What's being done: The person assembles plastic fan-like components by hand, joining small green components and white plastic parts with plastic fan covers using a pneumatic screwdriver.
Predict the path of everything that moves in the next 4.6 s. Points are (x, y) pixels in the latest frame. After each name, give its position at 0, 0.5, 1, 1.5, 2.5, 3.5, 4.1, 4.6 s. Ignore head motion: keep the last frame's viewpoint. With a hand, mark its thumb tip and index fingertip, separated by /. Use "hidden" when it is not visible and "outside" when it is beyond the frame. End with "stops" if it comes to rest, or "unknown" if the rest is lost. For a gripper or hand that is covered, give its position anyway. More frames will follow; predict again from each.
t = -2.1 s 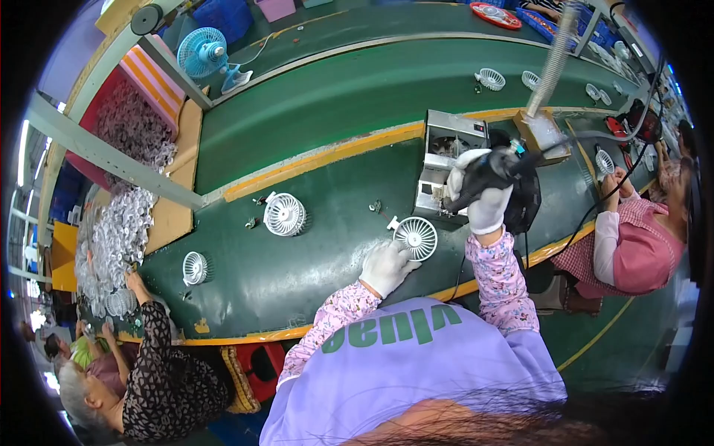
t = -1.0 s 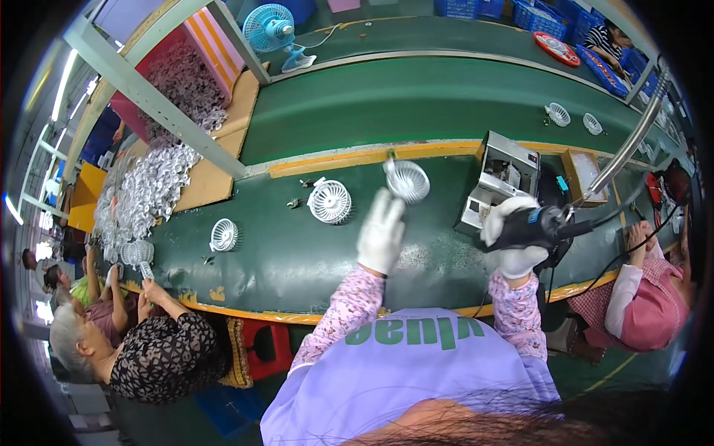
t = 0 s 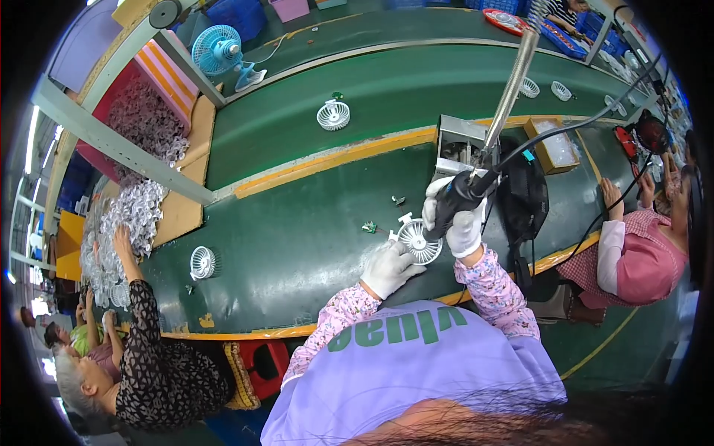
black pneumatic screwdriver: (457, 198) (459, 197) (481, 187) (427, 214) (456, 201) (475, 198) (422, 226) (473, 214)
white plastic fan cover: (418, 241) (419, 240) (419, 241) (419, 246) (310, 141) stops
white plastic fan cover: hidden hidden hidden hidden (421, 245) (421, 244) (413, 256) (253, 141)
left hand: (420, 271)/(414, 264) (422, 271)/(413, 262) (417, 270)/(411, 264) (420, 270)/(413, 262) (420, 271)/(409, 266) (420, 271)/(410, 265) (420, 273)/(410, 263) (305, 203)/(298, 197)
right hand: (466, 224)/(428, 190) (465, 221)/(427, 194) (502, 213)/(457, 178) (443, 239)/(397, 221) (462, 224)/(429, 194) (488, 219)/(449, 185) (425, 247)/(399, 226) (503, 229)/(452, 198)

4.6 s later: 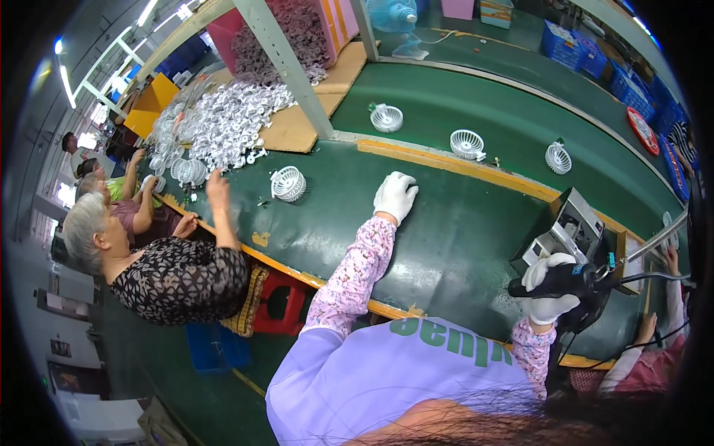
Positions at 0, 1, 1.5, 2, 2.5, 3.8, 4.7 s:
black pneumatic screwdriver: (561, 281) (589, 272) (577, 263) (556, 255) (591, 265) (537, 255) (579, 266)
white plastic fan cover: (288, 183) (332, 188) (531, 279) (533, 277) (536, 277) (536, 278) (506, 145)
left hand: (415, 189)/(411, 180) (319, 208)/(315, 205) (485, 299)/(480, 288) (485, 299)/(480, 290) (485, 301)/(479, 291) (487, 300)/(486, 290) (482, 303)/(481, 291)
right hand: (578, 306)/(550, 259) (556, 260)/(572, 248) (551, 252)/(564, 244) (524, 247)/(537, 238) (561, 246)/(573, 239) (504, 248)/(518, 239) (551, 249)/(566, 242)

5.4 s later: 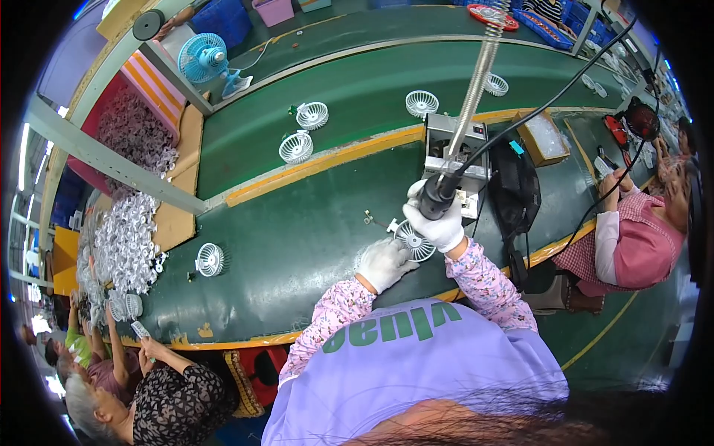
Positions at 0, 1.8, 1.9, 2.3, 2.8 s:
black pneumatic screwdriver: (437, 196) (485, 164) (483, 167) (434, 206) (438, 204)
white plastic fan cover: (415, 240) (411, 235) (412, 235) (409, 239) (401, 236)
right hand: (403, 211)/(409, 198) (442, 175)/(452, 161) (442, 176)/(452, 163) (395, 219)/(402, 203) (403, 224)/(406, 201)

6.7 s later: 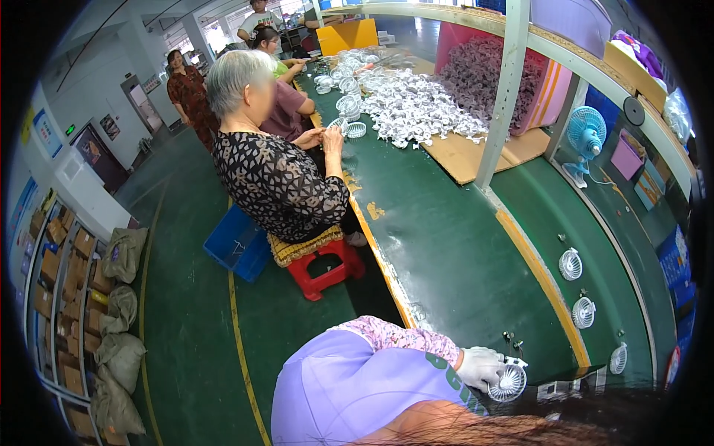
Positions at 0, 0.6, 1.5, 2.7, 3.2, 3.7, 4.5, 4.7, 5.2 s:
black pneumatic screwdriver: hidden hidden hidden (576, 413) (572, 422) (557, 386) (554, 379) (556, 385) (595, 445)
white plastic fan cover: (505, 381) (507, 381) (505, 382) (512, 379) (512, 379) (506, 377) (507, 376) (511, 376) (525, 377)
left hand: (484, 392)/(488, 385) (484, 393)/(489, 384) (484, 391)/(487, 385) (533, 353)/(532, 349) (564, 337)/(571, 333) (477, 386)/(485, 378) (477, 385)/(479, 375) (478, 385)/(484, 376) (573, 346)/(571, 345)

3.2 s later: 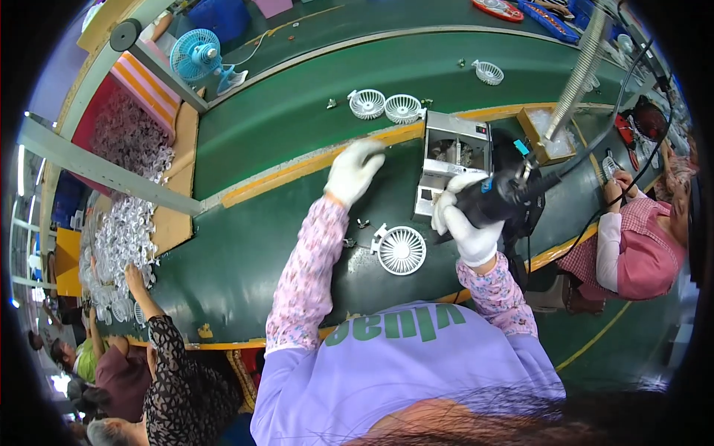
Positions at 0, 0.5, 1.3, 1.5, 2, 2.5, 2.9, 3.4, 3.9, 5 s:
black pneumatic screwdriver: (491, 201) (431, 204) (420, 202) (430, 202) (551, 185) (529, 195) (470, 192) (431, 191) (482, 172) (459, 201)
left hand: (380, 163)/(380, 151) (401, 282)/(395, 270) (401, 279)/(391, 274) (401, 280)/(392, 270) (402, 142)/(401, 141) (401, 110)/(406, 103) (395, 282)/(393, 262) (399, 275)/(391, 269) (415, 270)/(405, 262) (406, 275)/(395, 271)
right hand: (434, 214)/(450, 184) (393, 224)/(397, 203) (389, 224)/(392, 205) (394, 219)/(398, 197) (512, 175)/(528, 148) (464, 195)/(488, 162) (422, 208)/(431, 183) (388, 214)/(397, 192) (478, 152)/(480, 135) (414, 215)/(424, 190)

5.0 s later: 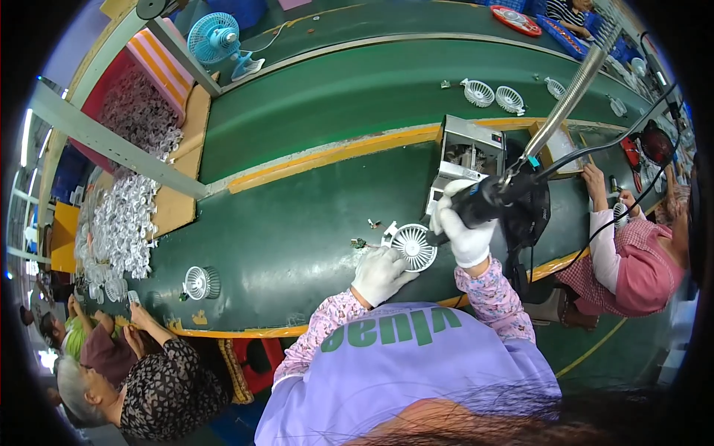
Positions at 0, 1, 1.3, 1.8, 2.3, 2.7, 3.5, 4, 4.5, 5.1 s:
black pneumatic screwdriver: (480, 205) (448, 200) (503, 195) (471, 213) (428, 231) (518, 195) (438, 211) (482, 203) (474, 212) (467, 198)
white plastic fan cover: (413, 248) (413, 246) (412, 247) (413, 246) (409, 248) (342, 159) (324, 126) stops
white plastic fan cover: hidden hidden hidden hidden hidden (411, 247) (412, 250) (393, 242) stops
left hand: (414, 275)/(404, 270) (414, 276)/(402, 270) (413, 277)/(403, 270) (415, 275)/(404, 270) (417, 274)/(406, 265) (377, 234)/(372, 218) (409, 277)/(398, 271) (393, 270)/(384, 263) stops
right hand: (434, 214)/(447, 190) (410, 223)/(416, 202) (449, 201)/(464, 183) (426, 224)/(439, 199) (395, 253)/(397, 228) (471, 193)/(490, 173) (405, 232)/(408, 211) (440, 212)/(452, 190) (422, 215)/(437, 189) (422, 205)/(433, 186)

